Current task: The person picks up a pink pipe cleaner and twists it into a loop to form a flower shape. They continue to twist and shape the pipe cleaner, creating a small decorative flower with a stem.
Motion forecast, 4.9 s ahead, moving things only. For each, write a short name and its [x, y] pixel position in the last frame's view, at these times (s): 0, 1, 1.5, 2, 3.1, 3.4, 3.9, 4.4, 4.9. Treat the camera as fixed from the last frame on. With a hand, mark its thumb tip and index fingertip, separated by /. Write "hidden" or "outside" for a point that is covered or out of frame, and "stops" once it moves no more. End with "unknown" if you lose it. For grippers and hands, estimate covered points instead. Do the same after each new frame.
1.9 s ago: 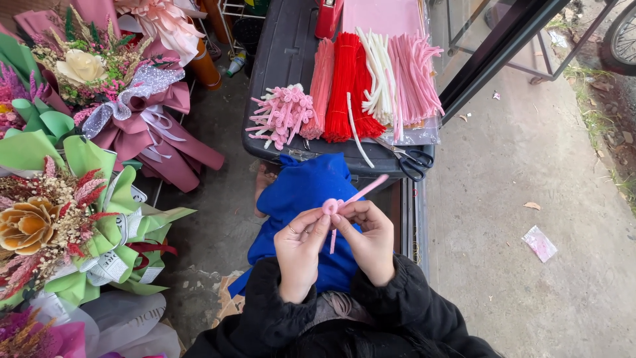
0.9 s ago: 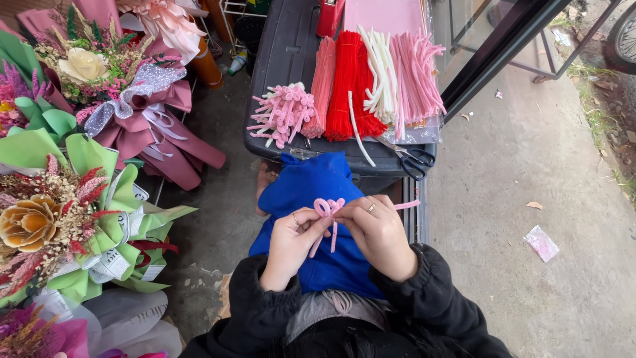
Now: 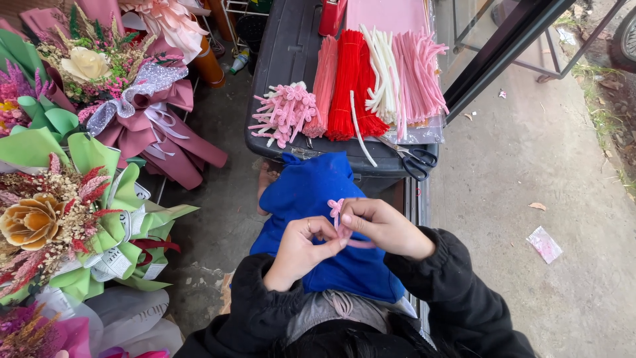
pink pipe cleaner: [342, 231] [337, 223] [345, 219] [360, 261] [327, 220] [329, 212] [326, 205] [337, 225] [335, 224]
left hand: [345, 245]/[338, 246] [335, 230]/[334, 233] [339, 229]/[346, 216] [350, 268]/[350, 267] [327, 225]/[322, 228] [330, 211]/[324, 220] [326, 209]/[328, 208] [339, 228]/[340, 227] [340, 237]/[338, 227]
right hand: [339, 219]/[344, 235] [357, 232]/[356, 230] [353, 230]/[356, 226] [368, 266]/[369, 257] [393, 191]/[389, 166] [334, 238]/[328, 236] [339, 222]/[338, 223] [338, 208]/[342, 208] [338, 210]/[338, 208]

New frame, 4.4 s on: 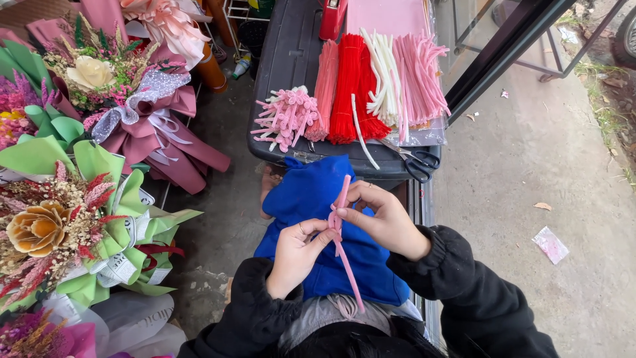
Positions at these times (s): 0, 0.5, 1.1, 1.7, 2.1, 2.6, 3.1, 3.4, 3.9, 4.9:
pink pipe cleaner: [337, 229] [335, 228] [329, 224] [326, 222] [328, 225] [332, 222] [332, 219] [329, 214] [322, 212] [334, 220]
left hand: [339, 232]/[339, 231] [340, 240]/[337, 231] [330, 233]/[330, 230] [331, 233]/[328, 230] [334, 237]/[331, 236] [328, 232]/[323, 231] [331, 226]/[333, 223] [328, 218]/[333, 223] [307, 211]/[312, 211] [330, 228]/[334, 231]
right hand: [337, 211]/[341, 212] [337, 213]/[337, 212] [341, 217]/[337, 210] [330, 223]/[331, 209] [333, 228]/[328, 216] [340, 219]/[337, 220] [334, 211]/[332, 217] [332, 205]/[329, 206] [347, 213]/[336, 208] [349, 229]/[348, 224]

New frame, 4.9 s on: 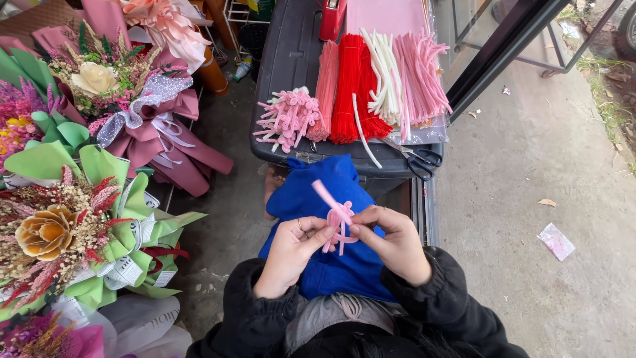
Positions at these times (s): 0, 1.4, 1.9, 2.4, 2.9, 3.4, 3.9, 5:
pink pipe cleaner: [336, 221] [340, 248] [337, 244] [336, 244] [335, 243] [336, 242] [340, 246] [345, 250]
left hand: [332, 228]/[336, 231] [340, 253]/[339, 252] [335, 246]/[339, 248] [333, 247]/[337, 248] [336, 248]/[335, 254] [334, 249]/[334, 251] [339, 253]/[342, 254] [348, 263]/[344, 262]
right hand: [351, 229]/[350, 225] [353, 241]/[353, 240] [354, 245]/[357, 248] [357, 247]/[347, 239] [348, 247]/[346, 243] [367, 249]/[355, 231] [356, 249]/[350, 247] [366, 240]/[367, 249]

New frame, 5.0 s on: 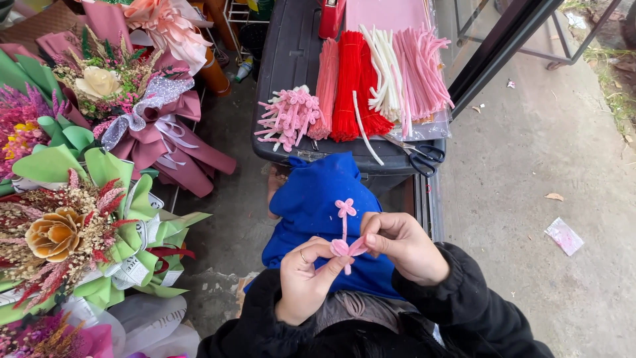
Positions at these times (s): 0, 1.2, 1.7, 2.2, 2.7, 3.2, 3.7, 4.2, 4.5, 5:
pink pipe cleaner: [347, 249] [325, 219] [333, 228] [331, 227] [326, 226] [333, 227] [332, 231] [335, 226] [337, 225] [334, 214]
left hand: [350, 261]/[345, 261] [324, 230]/[326, 219] [334, 238]/[335, 234] [333, 239]/[328, 235] [329, 236]/[327, 234] [338, 237]/[335, 235] [345, 240]/[342, 235] [345, 235]/[341, 225] [346, 240]/[342, 221] [335, 224]/[333, 218]
right hand: [367, 239]/[368, 247] [331, 251]/[332, 245] [346, 221]/[349, 216] [344, 219]/[347, 218] [354, 220]/[360, 207] [345, 228]/[346, 209] [350, 227]/[346, 224] [351, 219]/[348, 221] [348, 216]/[346, 218] [342, 228]/[341, 220]

